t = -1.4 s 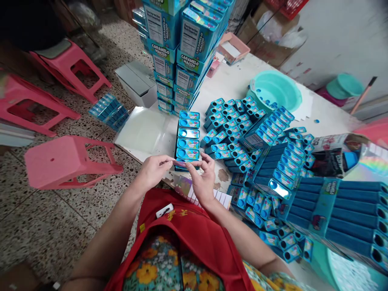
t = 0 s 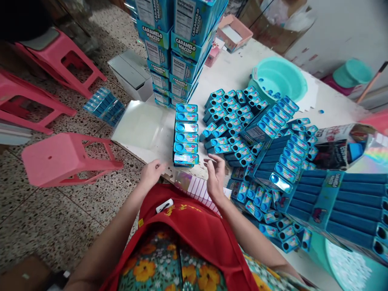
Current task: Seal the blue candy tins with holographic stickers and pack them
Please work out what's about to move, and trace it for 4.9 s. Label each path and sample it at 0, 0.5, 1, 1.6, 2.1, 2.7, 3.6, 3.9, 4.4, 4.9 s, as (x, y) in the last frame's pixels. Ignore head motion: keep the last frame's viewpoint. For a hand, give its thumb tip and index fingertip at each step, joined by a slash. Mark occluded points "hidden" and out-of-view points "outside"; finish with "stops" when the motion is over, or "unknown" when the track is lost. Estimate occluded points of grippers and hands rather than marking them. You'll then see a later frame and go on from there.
left hand: (170, 166)/(165, 172) (186, 176)/(185, 178) (186, 175)/(186, 178) (186, 175)/(186, 178) (186, 175)/(186, 178) (180, 172)/(183, 173) (178, 144)/(175, 141) (175, 143)/(171, 141) (174, 142)/(172, 141) (167, 160)/(165, 158)
right hand: (206, 164)/(207, 158) (191, 178)/(189, 178) (191, 185)/(187, 178) (189, 186)/(187, 181) (190, 185)/(187, 177) (193, 184)/(193, 187) (187, 145)/(188, 147) (187, 145)/(188, 147) (189, 146)/(193, 146) unknown

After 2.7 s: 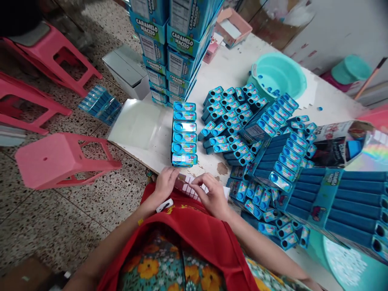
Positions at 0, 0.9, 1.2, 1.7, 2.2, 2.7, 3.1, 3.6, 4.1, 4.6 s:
left hand: (178, 172)/(182, 172) (175, 143)/(173, 140) (173, 142)/(169, 141) (172, 142)/(169, 140) (165, 159)/(163, 157) (180, 173)/(181, 176) (180, 171)/(181, 175) (174, 183)/(176, 171) (178, 173)/(178, 171) (178, 171)/(178, 174)
right hand: (191, 185)/(192, 187) (185, 144)/(186, 147) (185, 144)/(186, 146) (188, 146)/(191, 145) unknown

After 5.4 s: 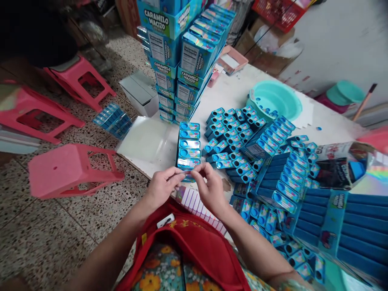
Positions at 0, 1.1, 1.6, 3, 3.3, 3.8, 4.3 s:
mostly used holographic sticker sheet: (201, 206) (201, 206) (204, 207) (192, 206) (200, 203) stops
small holographic sticker: (187, 172) (184, 151) stops
small holographic sticker: hidden hidden hidden (183, 192) (183, 151) (184, 141) (185, 140)
left hand: (184, 174)/(186, 176) (178, 148)/(178, 148) (178, 187)/(180, 186) (178, 193)/(179, 190) (181, 151)/(182, 147) (180, 136)/(180, 136) (176, 143)/(174, 144)
right hand: (194, 171)/(193, 176) (192, 150)/(198, 148) (190, 193)/(190, 190) (185, 194)/(186, 196) (188, 152)/(189, 155) (192, 140)/(193, 142) (192, 139)/(200, 140)

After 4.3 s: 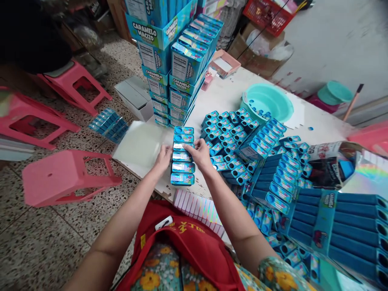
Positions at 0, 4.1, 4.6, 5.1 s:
nearly full holographic sticker sheet: (370, 176) outside outside outside
left hand: (171, 150)/(169, 150) outside outside unknown

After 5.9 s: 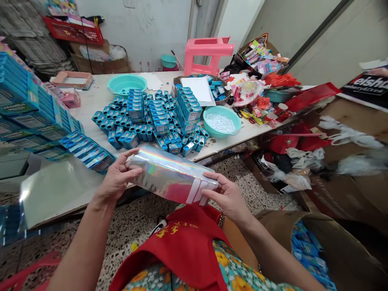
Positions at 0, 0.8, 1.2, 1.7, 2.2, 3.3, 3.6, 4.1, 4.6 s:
nearly full holographic sticker sheet: (172, 175) (187, 204) (185, 197) (182, 194) (183, 180) (144, 197) (145, 184) (140, 175) (144, 170)
left hand: (143, 169)/(139, 150) (194, 186)/(196, 182) (190, 190)/(190, 189) (183, 182)/(181, 189) (157, 176)/(154, 188) (135, 192)/(138, 189) (135, 178)/(138, 174) (134, 160)/(137, 164) (138, 157)/(140, 162)
right hand: (203, 191)/(203, 175) (212, 192)/(211, 184) (206, 188)/(205, 180) (198, 172)/(199, 175) (204, 161)/(205, 166) (148, 176)/(149, 175) (148, 167)/(150, 164) (142, 155)/(144, 155) (144, 152)/(147, 154)

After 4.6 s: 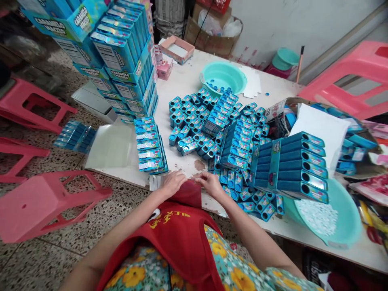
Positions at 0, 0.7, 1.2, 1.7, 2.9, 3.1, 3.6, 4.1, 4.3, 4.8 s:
nearly full holographic sticker sheet: (181, 189) (177, 191) (173, 192) (178, 188) (171, 190) (166, 183) (166, 183) (166, 183) (166, 183) (171, 184)
small holographic sticker: hidden hidden hidden hidden (174, 171) (152, 160) (137, 130) (142, 130) stops
left hand: (187, 180)/(184, 183) (166, 183)/(163, 186) (150, 188)/(143, 193) (189, 173)/(187, 178) (175, 174)/(177, 182) (150, 161)/(151, 161) (130, 130)/(131, 128) (133, 149)/(132, 151) (162, 183)/(165, 185) (183, 171)/(183, 175)
right hand: (196, 179)/(197, 181) (196, 175)/(197, 178) (188, 174)/(191, 178) (196, 169)/(194, 172) (177, 169)/(179, 172) (155, 157)/(157, 158) (142, 126)/(144, 127) (163, 131)/(167, 125) (188, 162)/(186, 160) (189, 178)/(184, 170)

